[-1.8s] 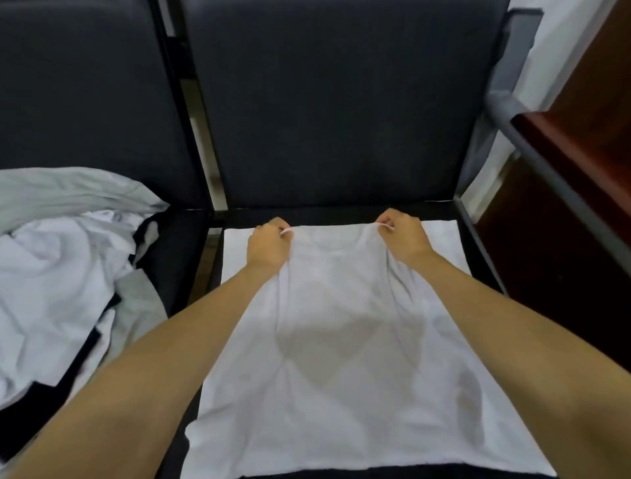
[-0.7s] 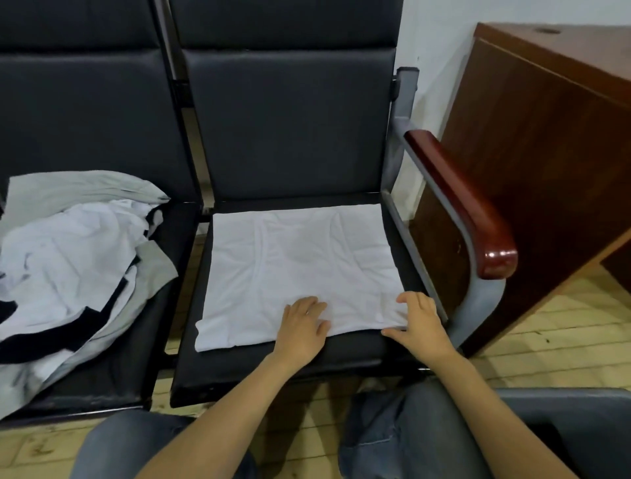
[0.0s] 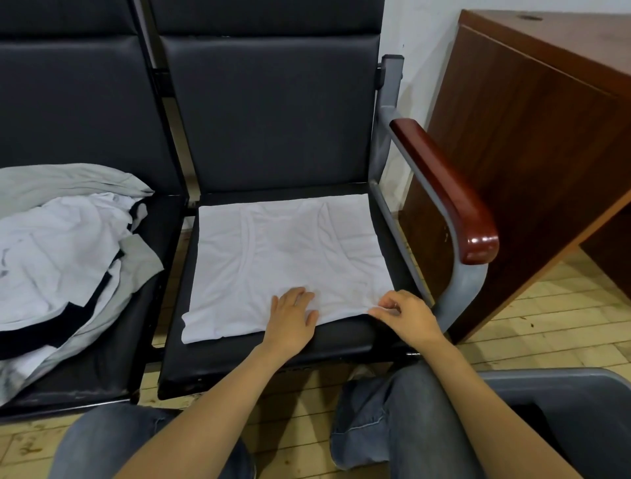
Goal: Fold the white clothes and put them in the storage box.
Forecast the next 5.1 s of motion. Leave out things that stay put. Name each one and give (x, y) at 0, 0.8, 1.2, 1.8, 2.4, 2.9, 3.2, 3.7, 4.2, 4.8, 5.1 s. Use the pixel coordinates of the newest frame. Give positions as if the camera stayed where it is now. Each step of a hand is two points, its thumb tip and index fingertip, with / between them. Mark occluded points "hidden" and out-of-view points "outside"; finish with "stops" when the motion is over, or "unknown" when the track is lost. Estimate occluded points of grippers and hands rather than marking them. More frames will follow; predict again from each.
white tank top: (288, 264) (290, 263) (290, 264) (289, 263) (290, 255) (290, 248) (301, 266) (307, 265) (313, 265) (303, 261) (291, 262)
left hand: (313, 306)/(312, 287) (236, 317)/(241, 303) (200, 305)/(190, 314) (190, 319)/(199, 309) (186, 305)/(170, 296) (195, 305)/(189, 311) (250, 290)/(247, 289) (298, 316)/(288, 313) (372, 319)/(369, 310) (356, 298)/(353, 301) (311, 315)/(306, 319)
right hand: (371, 306)/(381, 310) (356, 300)/(352, 293) (297, 313)/(289, 294) (300, 314)/(295, 299) (204, 232)/(206, 228) (207, 217)/(212, 215) (270, 205)/(271, 200) (281, 214)/(281, 208) (351, 213)/(353, 210) (341, 201)/(346, 195) (282, 203)/(287, 206)

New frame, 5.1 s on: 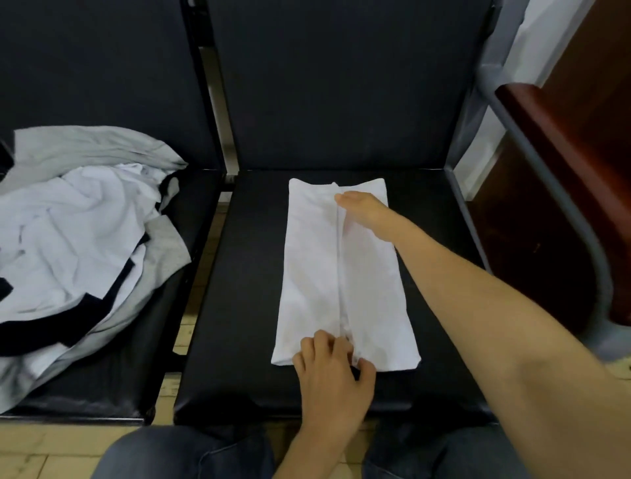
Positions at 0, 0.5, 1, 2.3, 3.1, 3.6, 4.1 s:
white tank top: (341, 274) (336, 273) (338, 276) (337, 395) (339, 324) stops
left hand: (365, 358)/(356, 356) (359, 333)/(345, 340) (340, 349)/(328, 336) (261, 336)/(268, 341) (282, 269)/(275, 256) (323, 319)/(309, 282) (282, 318)/(259, 314)
right hand: (335, 193)/(339, 196) (367, 253)/(364, 248) (387, 360)/(378, 343) (405, 342)/(400, 341) (385, 273)/(379, 263) (345, 317)/(361, 282) (390, 316)/(424, 308)

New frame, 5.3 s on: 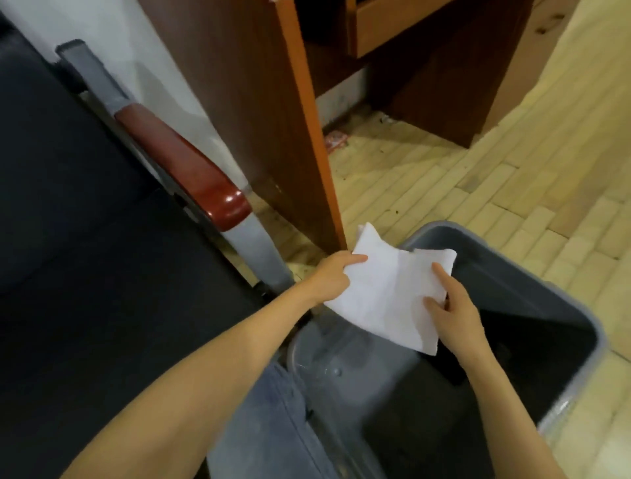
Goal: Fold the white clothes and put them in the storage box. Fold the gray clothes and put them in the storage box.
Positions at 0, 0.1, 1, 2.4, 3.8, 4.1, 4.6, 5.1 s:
white tank top: (391, 291) (417, 295) (446, 301) hidden hidden hidden hidden hidden
gray tank top: outside outside outside outside outside outside outside (9, 384)
left hand: (339, 278)/(363, 257) (362, 284)/(384, 267) (402, 293)/(404, 277) outside outside outside outside outside
right hand: (425, 292)/(437, 260) (444, 307)/(455, 277) (460, 328)/(474, 312) outside outside outside outside outside

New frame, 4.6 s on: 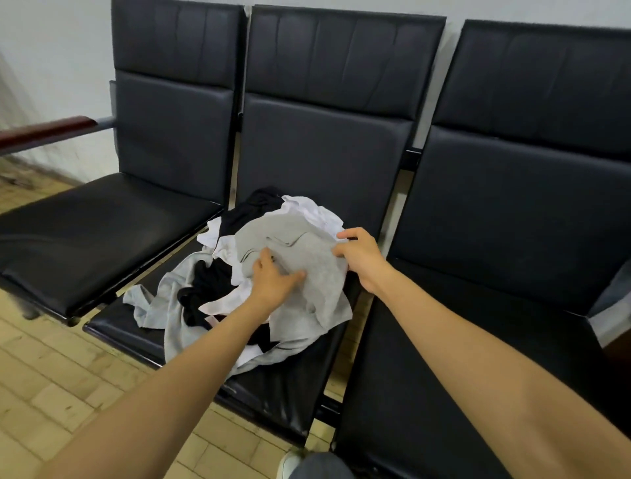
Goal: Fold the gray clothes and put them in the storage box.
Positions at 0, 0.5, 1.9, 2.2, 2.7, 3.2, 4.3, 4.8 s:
gray tank top: (296, 255) (398, 326) (534, 448) (603, 447) outside outside (520, 351) (541, 380)
left hand: (310, 270)/(274, 250) (387, 300)/(382, 299) (539, 428)/(528, 399) (522, 382)/(504, 381) (546, 332)/(556, 332) (575, 301)/(588, 292) outside/(624, 408) (487, 374)/(457, 376)
right hand: (335, 252)/(334, 237) (431, 296)/(420, 287) (606, 437)/(610, 434) outside outside outside outside/(623, 316) (510, 403)/(503, 381)

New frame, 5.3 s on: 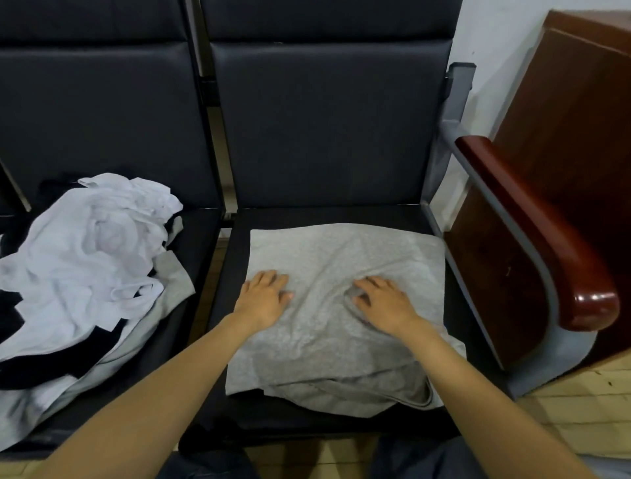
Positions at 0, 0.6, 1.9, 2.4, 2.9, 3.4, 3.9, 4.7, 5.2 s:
gray tank top: (337, 311) (325, 262) (347, 280) (336, 292) (338, 313) (342, 345) (344, 298) (332, 269) (311, 276)
left hand: (290, 289)/(285, 269) (277, 234)/(272, 221) (275, 302)/(269, 286) (276, 318)/(277, 300) (281, 363)/(272, 367) (266, 438)/(252, 434) (299, 318)/(289, 287) (348, 311)/(350, 307) (332, 318)/(327, 305)
right hand: (355, 295)/(354, 277) (352, 239)/(358, 222) (299, 349)/(312, 324) (332, 390)/(333, 388) (355, 443)/(360, 437) (393, 478)/(396, 477) (398, 298)/(408, 306) (382, 250)/(395, 244) (392, 262)/(394, 260)

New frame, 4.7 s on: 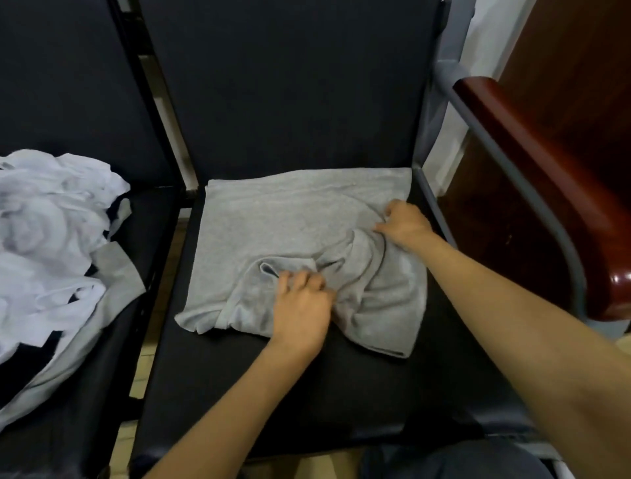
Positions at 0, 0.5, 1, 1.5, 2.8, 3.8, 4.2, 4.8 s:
gray tank top: (311, 252) (284, 263) (348, 295) (392, 310) (329, 315) (319, 291) (308, 264) (303, 285)
left hand: (330, 304)/(332, 298) (310, 313)/(305, 297) (312, 312)/(309, 296) (221, 274)/(220, 276) (267, 237)/(271, 235) (259, 297)/(259, 283) (226, 277)/(236, 245) (210, 366)/(186, 366)
right hand: (369, 226)/(384, 217) (381, 239)/(384, 237) (460, 168)/(464, 162) outside (354, 237)/(351, 232) (358, 293)/(364, 269) (345, 253)/(354, 226) (397, 365)/(393, 345)

